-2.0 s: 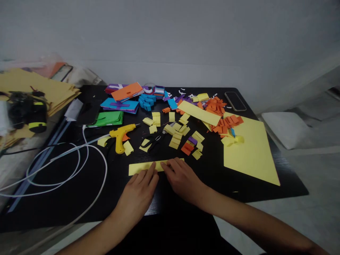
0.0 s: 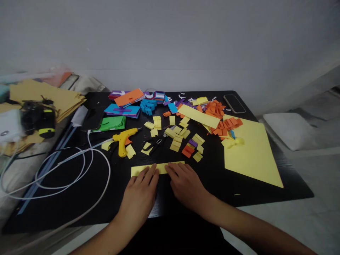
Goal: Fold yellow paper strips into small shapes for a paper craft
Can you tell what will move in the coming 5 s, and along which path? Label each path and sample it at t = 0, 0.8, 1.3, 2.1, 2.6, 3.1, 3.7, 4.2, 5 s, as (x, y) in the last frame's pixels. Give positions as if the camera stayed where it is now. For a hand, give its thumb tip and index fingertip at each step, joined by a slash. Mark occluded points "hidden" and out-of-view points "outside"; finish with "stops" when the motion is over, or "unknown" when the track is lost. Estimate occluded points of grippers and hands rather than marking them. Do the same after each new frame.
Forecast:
yellow paper strip with a lengthwise crease: (158, 169) (157, 170) (158, 169) (157, 169) (157, 168) (157, 168) (151, 172) (159, 148) (162, 153)
left hand: (150, 181)/(158, 171) (137, 183)/(140, 173) (139, 183)/(140, 173) (138, 183)/(140, 172) (138, 183)/(140, 173) (137, 183)/(140, 173) (125, 144)/(124, 138) (163, 146)/(162, 142) (164, 153)/(164, 150)
right hand: (171, 177)/(165, 168) (155, 183)/(158, 164) (174, 173)/(181, 162) (162, 176)/(166, 162) (179, 169)/(181, 161) (180, 168)/(174, 156) (165, 171)/(164, 175) (162, 153)/(161, 147) (161, 153)/(164, 151)

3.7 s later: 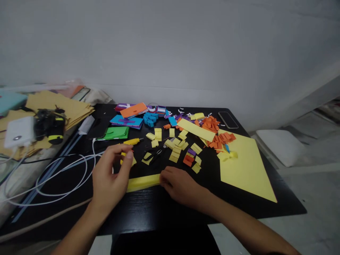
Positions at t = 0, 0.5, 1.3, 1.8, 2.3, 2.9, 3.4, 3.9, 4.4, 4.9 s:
yellow paper strip with a lengthwise crease: (151, 181) (160, 157) (162, 163) (161, 165) (158, 172) (153, 178) (164, 169) (167, 154) (169, 156) (165, 159)
left hand: (131, 152)/(130, 147) (164, 156)/(163, 152) (164, 163)/(164, 160) (164, 161)/(162, 160) (159, 154)/(156, 151) (152, 147)/(149, 145) (155, 149)/(161, 155) (165, 162)/(163, 161) (166, 164)/(163, 151) (162, 157)/(158, 160)
right hand: (164, 181)/(163, 185) (163, 162)/(161, 157) (162, 163)/(164, 161) (160, 167)/(163, 163) (156, 184)/(152, 176) (156, 205)/(148, 192) (164, 182)/(159, 166) (168, 158)/(166, 151) (185, 143)/(170, 152) (167, 156)/(168, 144)

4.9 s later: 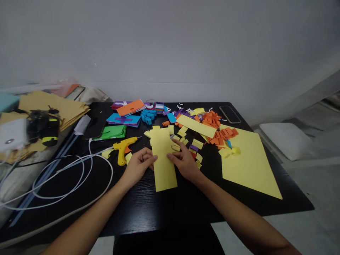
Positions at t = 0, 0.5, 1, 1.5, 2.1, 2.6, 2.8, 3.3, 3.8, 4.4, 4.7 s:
yellow paper strip with a lengthwise crease: (163, 158) (162, 162) (163, 168) (162, 161) (163, 166) (162, 170) (162, 169) (160, 157) (159, 158) (157, 160) (155, 166)
left hand: (161, 156)/(156, 159) (160, 156)/(160, 155) (158, 159)/(160, 155) (158, 155)/(161, 154) (155, 155)/(160, 154) (149, 162)/(157, 154) (156, 159)/(160, 157) (155, 151)/(153, 152) (160, 154)/(158, 154) (159, 154)/(156, 154) (158, 158)/(156, 154)
right hand: (166, 154)/(167, 142) (165, 156)/(162, 153) (167, 156)/(163, 154) (166, 155)/(163, 155) (174, 148)/(164, 149) (162, 163)/(162, 154) (161, 163)/(160, 153) (165, 157)/(168, 152) (165, 156)/(167, 151) (167, 154)/(166, 152) (164, 159)/(163, 157)

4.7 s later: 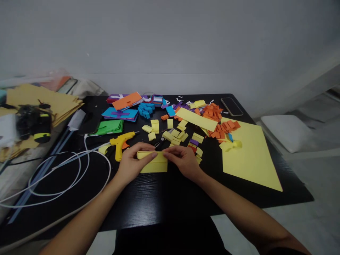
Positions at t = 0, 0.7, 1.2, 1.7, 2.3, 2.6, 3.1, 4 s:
yellow paper strip with a lengthwise crease: (154, 161) (154, 169) (154, 179) (152, 180) (153, 179) (153, 178) (156, 173) (160, 158)
left hand: (156, 153)/(155, 149) (158, 157)/(155, 155) (160, 164)/(158, 166) (160, 163)/(157, 166) (160, 162)/(157, 166) (160, 162)/(157, 166) (160, 158)/(158, 161) (149, 150)/(146, 152)
right hand: (163, 154)/(162, 152) (166, 158)/(163, 155) (163, 165)/(160, 161) (163, 165)/(160, 162) (164, 165)/(162, 162) (165, 162)/(162, 159) (162, 160)/(163, 164) (171, 150)/(169, 154)

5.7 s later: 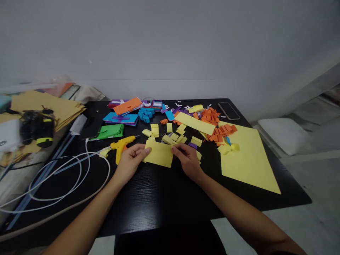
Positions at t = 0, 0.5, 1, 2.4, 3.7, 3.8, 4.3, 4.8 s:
yellow paper strip with a lengthwise crease: (159, 154) (150, 157) (159, 163) (157, 158) (156, 157) (157, 157) (156, 187) (157, 185)
left hand: (152, 149)/(151, 150) (144, 146)/(142, 149) (160, 161)/(157, 159) (147, 150)/(147, 155) (145, 148)/(145, 153) (146, 148)/(145, 154) (160, 168)/(155, 171) (158, 165)/(156, 170)
right hand: (171, 147)/(171, 152) (161, 163)/(166, 168) (159, 162)/(163, 153) (167, 151)/(172, 149) (167, 149)/(166, 152) (167, 149)/(167, 153) (158, 171)/(161, 173) (162, 168)/(162, 169)

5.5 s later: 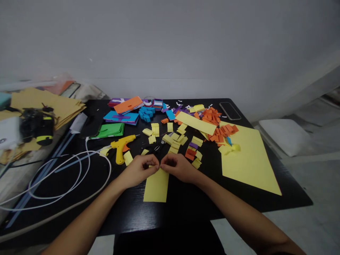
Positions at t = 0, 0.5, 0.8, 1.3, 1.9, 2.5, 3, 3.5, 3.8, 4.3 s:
yellow paper strip with a lengthwise crease: (157, 184) (157, 183) (157, 182) (153, 177) (162, 175) (167, 174) (168, 172) (161, 168) stops
left hand: (159, 166)/(158, 170) (160, 166)/(159, 169) (160, 164)/(158, 168) (157, 161)/(155, 165) (158, 160)/(157, 163) (157, 162)/(156, 165) (156, 159)/(154, 162) (155, 156)/(157, 150) (155, 155)/(159, 152) (156, 157)/(159, 152)
right hand: (161, 167)/(161, 168) (162, 167)/(162, 168) (162, 165)/(162, 167) (165, 164)/(165, 164) (160, 162)/(162, 163) (163, 162)/(163, 162) (164, 158)/(164, 159) (165, 161)/(161, 151) (161, 168)/(158, 155) (168, 166)/(159, 153)

